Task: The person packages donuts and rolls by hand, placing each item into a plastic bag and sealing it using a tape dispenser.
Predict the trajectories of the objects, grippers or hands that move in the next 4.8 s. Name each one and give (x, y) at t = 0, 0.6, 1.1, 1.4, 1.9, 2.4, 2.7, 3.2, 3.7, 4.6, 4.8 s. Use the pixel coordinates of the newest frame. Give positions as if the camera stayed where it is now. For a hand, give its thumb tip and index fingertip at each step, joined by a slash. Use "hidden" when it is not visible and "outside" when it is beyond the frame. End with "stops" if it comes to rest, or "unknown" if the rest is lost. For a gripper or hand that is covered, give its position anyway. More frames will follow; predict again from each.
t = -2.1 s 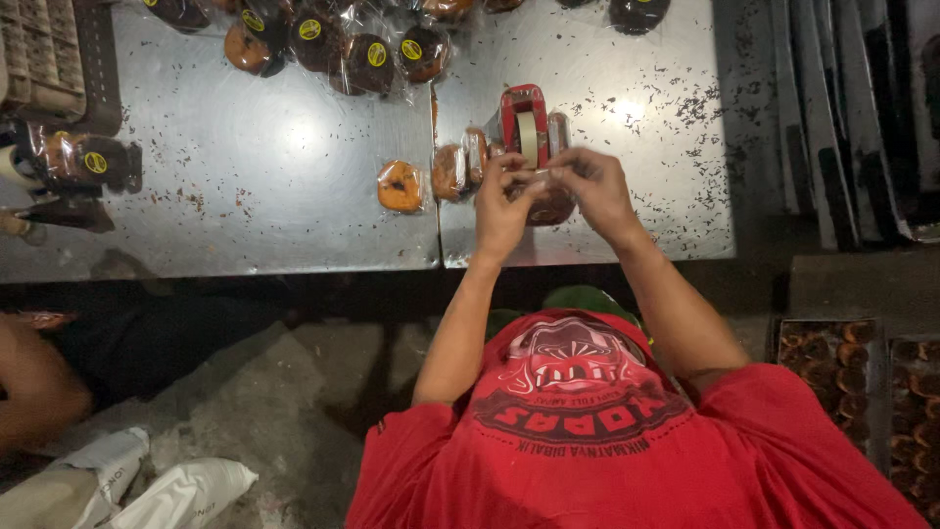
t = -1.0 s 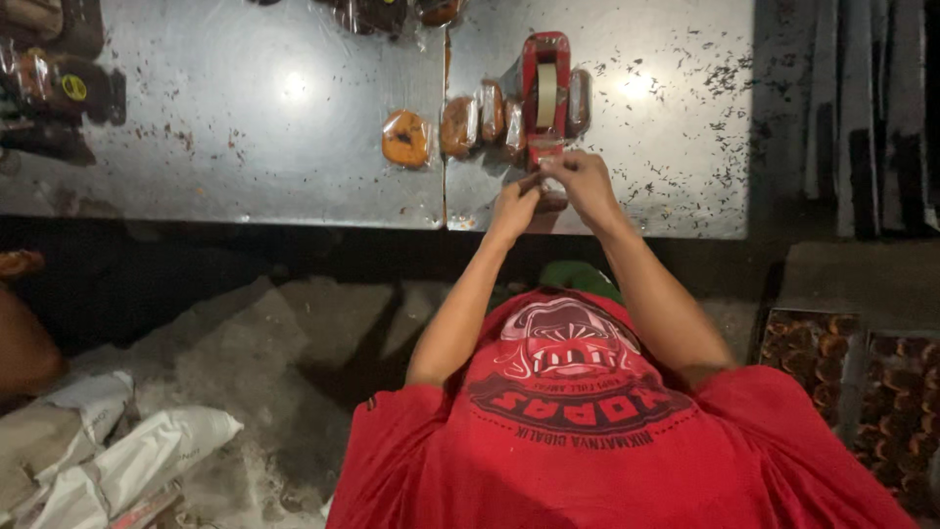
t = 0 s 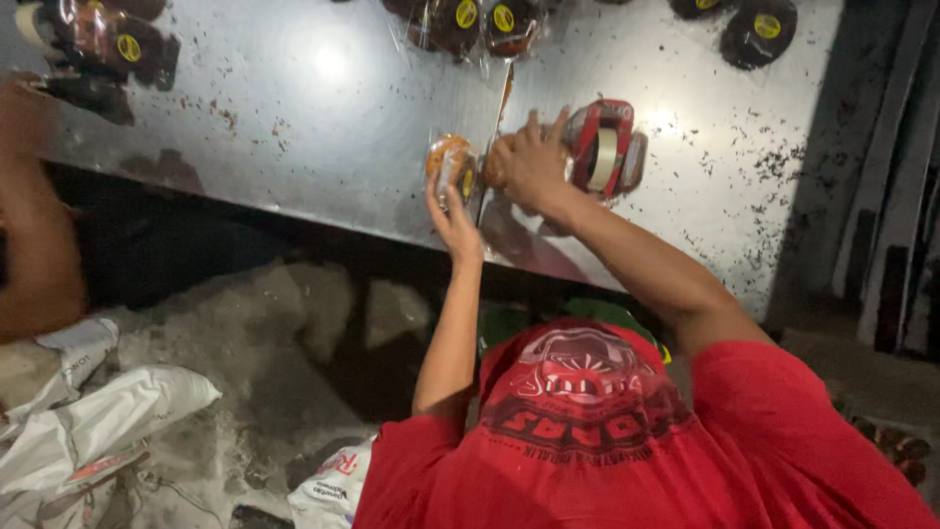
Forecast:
bagged brown donut: (458, 176) (473, 172) (479, 166) (472, 163) stops
bagged chocolate donut with yellow sticker: (701, 3) (701, 3) (583, 27) (603, 106) (580, 215) (554, 263) (541, 270) (567, 257) (565, 246) (569, 248) (581, 234)
left hand: (450, 187)/(437, 172) (479, 178)/(461, 161) (518, 137)/(510, 123) (585, 112)/(574, 30) (572, 204)/(575, 175) (559, 252)/(566, 215) (557, 255)/(561, 243) (557, 208)/(580, 220) (551, 188)/(559, 179) (572, 215)/(563, 197) (576, 220)/(571, 205)
right hand: (502, 178)/(501, 141) outside (611, 32)/(623, 13) (616, 98)/(619, 86) (615, 168)/(605, 172) (577, 216)/(579, 209) (583, 220)/(569, 189) (580, 207)/(578, 215) (581, 210)/(574, 214) (585, 226)/(590, 215) (591, 220)/(595, 219)

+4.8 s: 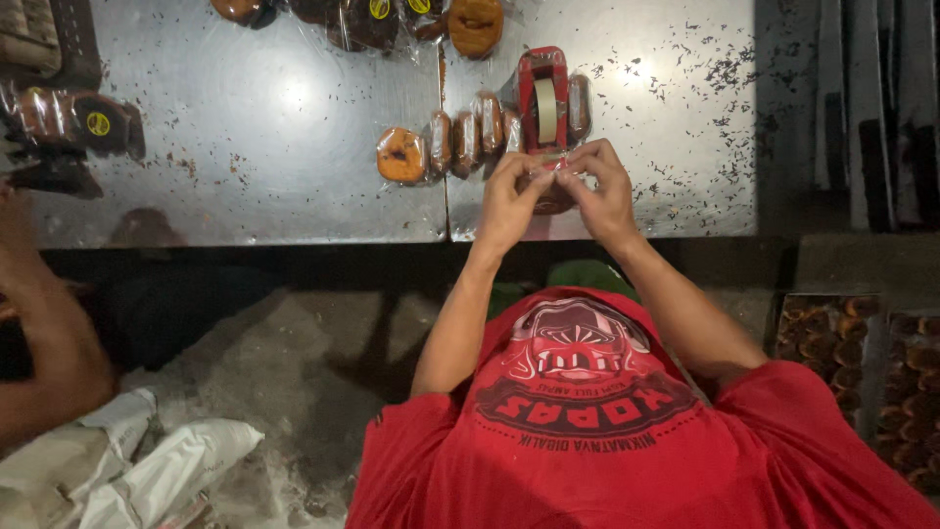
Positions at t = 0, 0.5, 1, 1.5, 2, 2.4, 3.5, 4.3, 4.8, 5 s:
bagged golden donut: (399, 156) (399, 156) (399, 156) (399, 156) (368, 149) (411, 152) stops
bagged chocolate donut with yellow sticker: (551, 191) (546, 216) (532, 224) (520, 219) (351, 157) (387, 149) stops
bagged chocolate-topped golden donut: (474, 25) (474, 25) (474, 25) (474, 25) (474, 25) (433, 10) (513, 220) (524, 214) (526, 207) (522, 199)
left hand: (547, 180)/(539, 167) (530, 200)/(543, 195) (515, 212)/(528, 210) (500, 204)/(509, 196) (364, 170)/(341, 146) (388, 162)/(377, 151) (478, 194)/(506, 179) (516, 176)/(514, 167) (525, 184)/(510, 161) (515, 174)/(502, 159)
right hand: (560, 176)/(564, 175) (555, 147)/(559, 146) (553, 189)/(561, 193) (518, 231)/(516, 200) (412, 157)/(389, 148) (435, 54)/(406, 39) (527, 139)/(524, 165) (526, 179)/(535, 168) (533, 165)/(530, 156) (532, 186)/(531, 175)

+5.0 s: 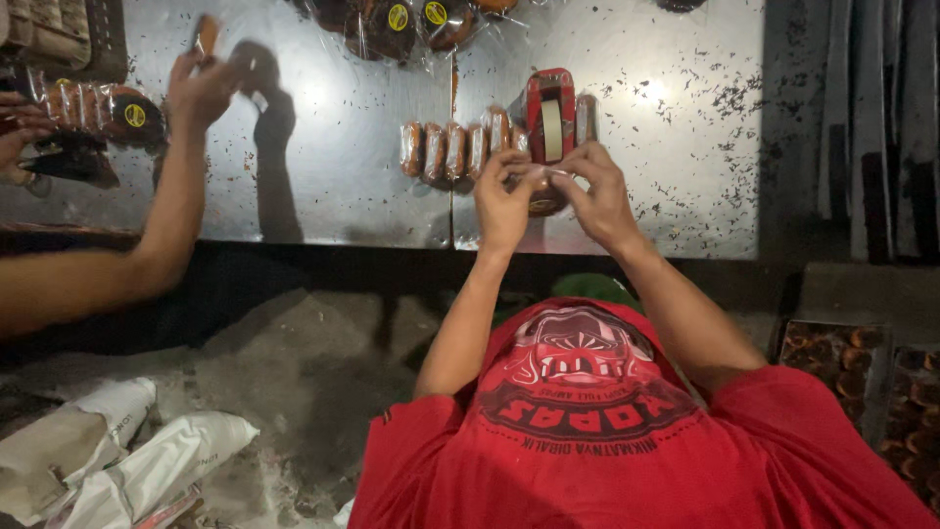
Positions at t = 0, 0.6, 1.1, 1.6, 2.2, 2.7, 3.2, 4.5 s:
bagged chocolate-topped golden donut: (546, 194) (553, 219) (553, 220) (538, 219) (399, 158) (389, 153) stops
bagged chocolate donut with yellow sticker: (680, 3) hidden hidden hidden outside (611, 106) (545, 224) (559, 207)
left hand: (540, 172)/(527, 156) (537, 208)/(551, 205) (538, 210)/(546, 198) (517, 210)/(530, 196) (389, 164)/(389, 153) (489, 138)/(479, 115) (539, 189)/(550, 186) (553, 183)/(538, 162)
right hand: (556, 183)/(556, 173) (580, 154)/(587, 156) (568, 189)/(576, 191) (538, 230)/(546, 194) outside (630, 122)/(631, 101) (563, 170)/(556, 181) (576, 175)/(572, 167)

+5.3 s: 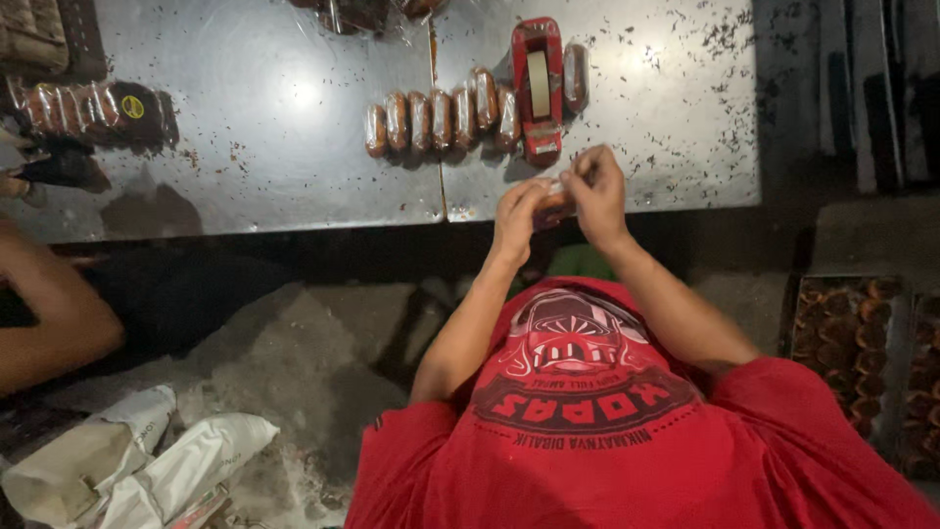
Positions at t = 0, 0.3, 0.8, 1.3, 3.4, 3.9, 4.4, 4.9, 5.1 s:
bagged chocolate donut with yellow sticker: (551, 203) (550, 187) (529, 204) (528, 213) (322, 156) (324, 108) (325, 126) (327, 116) (329, 111)
bagged chocolate-topped golden donut: hidden hidden hidden hidden hidden outside (632, 17) (560, 126) (497, 167)
left hand: (542, 189)/(553, 187) (542, 172)/(549, 176) (506, 198)/(516, 196) (510, 198)/(518, 188) (62, 85)/(123, 52) (304, 152)/(323, 135) (315, 152)/(329, 150) (512, 174)/(481, 113) (498, 161)/(492, 136)
right hand: (569, 167)/(580, 171) (539, 141)/(540, 144) (565, 187)/(574, 185) (532, 225)/(533, 192) unknown

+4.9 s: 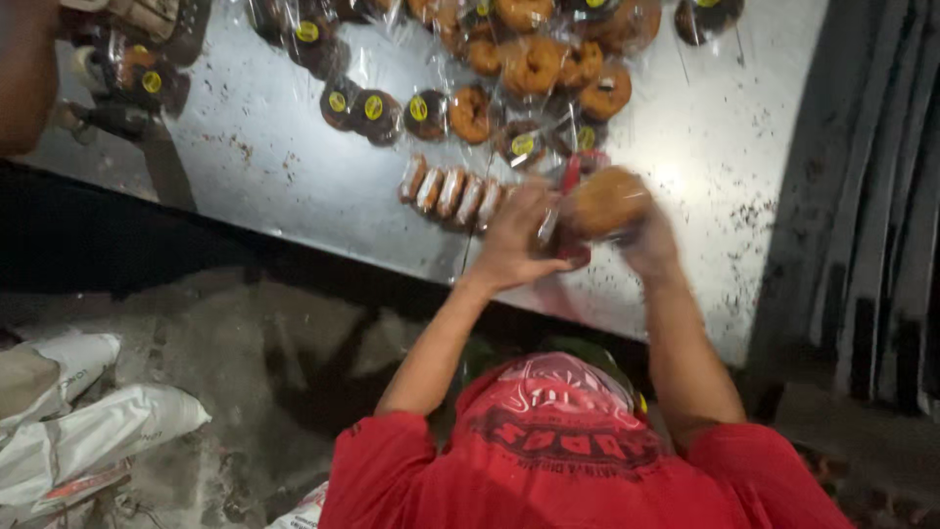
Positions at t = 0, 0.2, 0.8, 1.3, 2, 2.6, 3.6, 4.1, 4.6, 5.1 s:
bagged chocolate donut with yellow sticker: (379, 162) (382, 160) (396, 151) stops
bagged chocolate-topped golden donut: (607, 204) (541, 240) (586, 306) (549, 280) (563, 283) (574, 267) (557, 237) (543, 239) (371, 159) (357, 159)
left hand: (562, 259)/(545, 199) (550, 244)/(547, 217) (519, 289)/(550, 256) (527, 255)/(544, 258) (558, 246)/(558, 234) (567, 245)/(560, 232) (544, 229)/(552, 221) (523, 219)/(539, 210) (371, 153)/(367, 148) (384, 164)/(377, 157)
right hand: (645, 187)/(620, 172) (592, 207)/(584, 197) (581, 237)/(578, 252) (570, 265)/(561, 253) (572, 248)/(580, 241) (584, 259)/(590, 252) (575, 208)/(587, 209) (545, 251)/(551, 220) (496, 82)/(489, 27) (563, 4)/outside

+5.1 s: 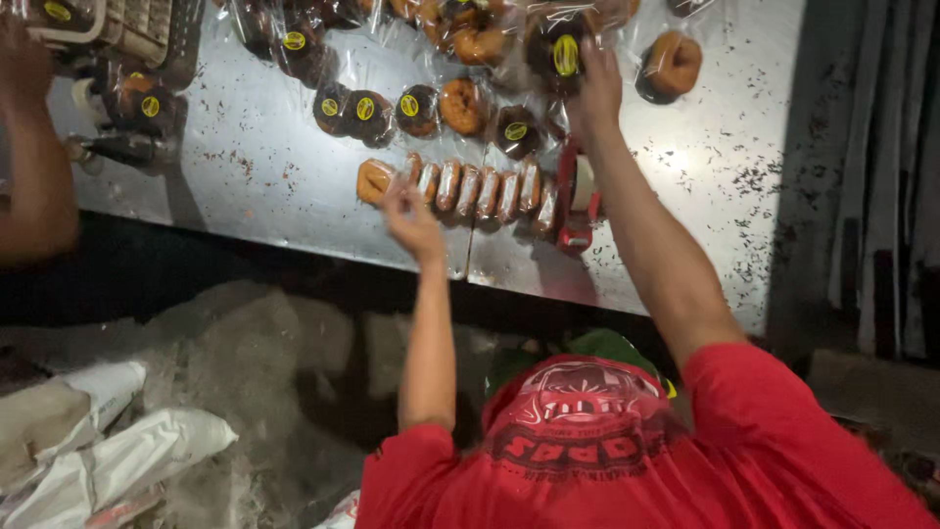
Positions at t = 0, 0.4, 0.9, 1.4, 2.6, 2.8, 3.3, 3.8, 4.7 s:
bagged chocolate donut with yellow sticker: (560, 53) (553, 212) (587, 301) (581, 296) (597, 284) (597, 290) (592, 287) (590, 281) (570, 271)
left hand: (411, 188)/(405, 181) (547, 225)/(539, 192) (585, 272)/(585, 261) (564, 247)/(583, 255) (597, 254)/(598, 243) (593, 257)/(594, 243) (586, 258)/(583, 254) (579, 263)/(586, 259) (552, 259)/(564, 257)
right hand: (591, 47)/(585, 38) (636, 226)/(629, 199) (618, 255)/(609, 256) (603, 263)/(598, 265) (617, 254)/(611, 245) (616, 250)/(612, 233) (605, 266)/(605, 256) (609, 259)/(614, 272) (581, 269)/(579, 264)

